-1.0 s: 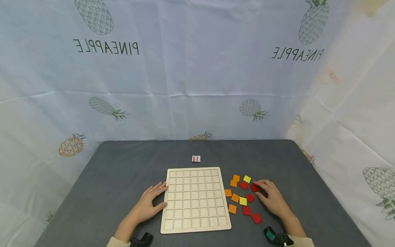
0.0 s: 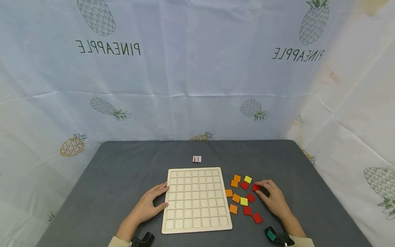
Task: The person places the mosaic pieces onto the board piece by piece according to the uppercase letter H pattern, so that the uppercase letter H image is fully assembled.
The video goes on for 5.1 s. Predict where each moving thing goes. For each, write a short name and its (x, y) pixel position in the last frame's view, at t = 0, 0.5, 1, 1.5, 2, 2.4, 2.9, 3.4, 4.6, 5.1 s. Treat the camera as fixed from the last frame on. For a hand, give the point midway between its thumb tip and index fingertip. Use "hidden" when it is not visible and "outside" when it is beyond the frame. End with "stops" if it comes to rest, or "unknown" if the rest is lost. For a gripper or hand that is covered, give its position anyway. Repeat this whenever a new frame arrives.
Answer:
red square mosaic tile: (256, 187) (239, 184) (215, 180) (190, 178) (181, 179) stops
right hand: (256, 190) (239, 187) (214, 182) (187, 179) (179, 181) (178, 182) (184, 178) (212, 177) (244, 187) (244, 188)

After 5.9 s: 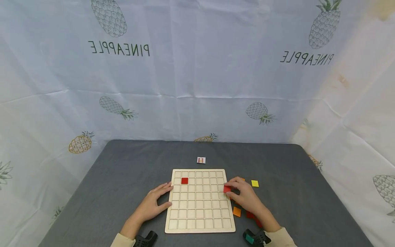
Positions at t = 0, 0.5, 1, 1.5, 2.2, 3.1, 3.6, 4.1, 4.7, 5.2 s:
red square mosaic tile: (227, 189) (199, 187) (187, 187) stops
red square mosaic tile: (255, 201) (255, 201) (255, 201) (255, 201) (255, 201) (255, 201) (255, 201) (255, 201) (256, 200) (239, 194)
right hand: (225, 191) (197, 189) (183, 189) (181, 189) (187, 188) (241, 196) (255, 201) (254, 204) (255, 202) (238, 197)

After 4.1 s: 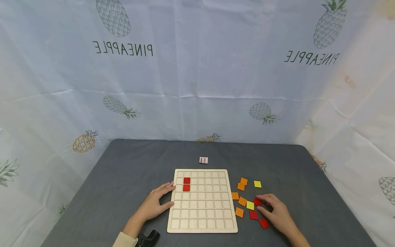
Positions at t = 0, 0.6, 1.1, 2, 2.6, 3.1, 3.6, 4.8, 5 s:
red square mosaic tile: (258, 202) (259, 201) (241, 194) (197, 193) (186, 196) stops
right hand: (257, 204) (257, 203) (240, 198) (195, 195) (184, 198) (184, 198) (190, 194) (262, 221) (263, 225)

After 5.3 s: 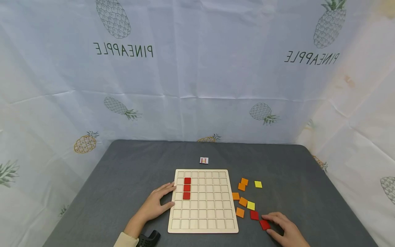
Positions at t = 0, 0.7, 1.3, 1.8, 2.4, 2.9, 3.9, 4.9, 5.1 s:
red square mosaic tile: (265, 224) (264, 219) (224, 212) (196, 205) (187, 204) stops
right hand: (264, 228) (262, 224) (223, 217) (194, 208) (185, 207) (186, 206) (244, 211) (255, 220) (255, 220)

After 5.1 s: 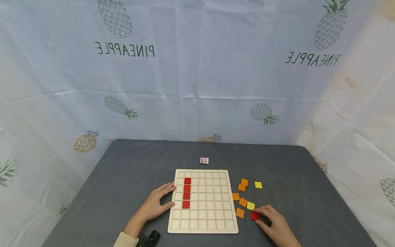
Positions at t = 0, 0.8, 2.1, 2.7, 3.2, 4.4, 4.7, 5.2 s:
red square mosaic tile: (254, 216) (239, 210) (186, 214) stops
right hand: (255, 221) (237, 213) (184, 218) (184, 216) (203, 199) (258, 184) (258, 185) (255, 183)

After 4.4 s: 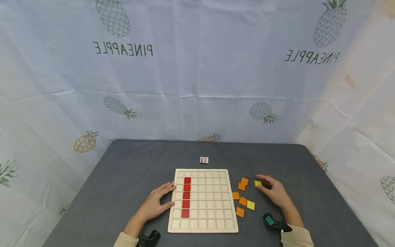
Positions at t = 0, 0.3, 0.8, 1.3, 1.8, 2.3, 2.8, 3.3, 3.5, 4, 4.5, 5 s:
yellow square mosaic tile: (258, 183) (258, 183) (255, 182) (228, 185) (206, 192) (196, 195) stops
right hand: (258, 183) (258, 184) (255, 183) (226, 187) (203, 194) (192, 197) (191, 197) (202, 196) (215, 195) (245, 201) (250, 207) (250, 209)

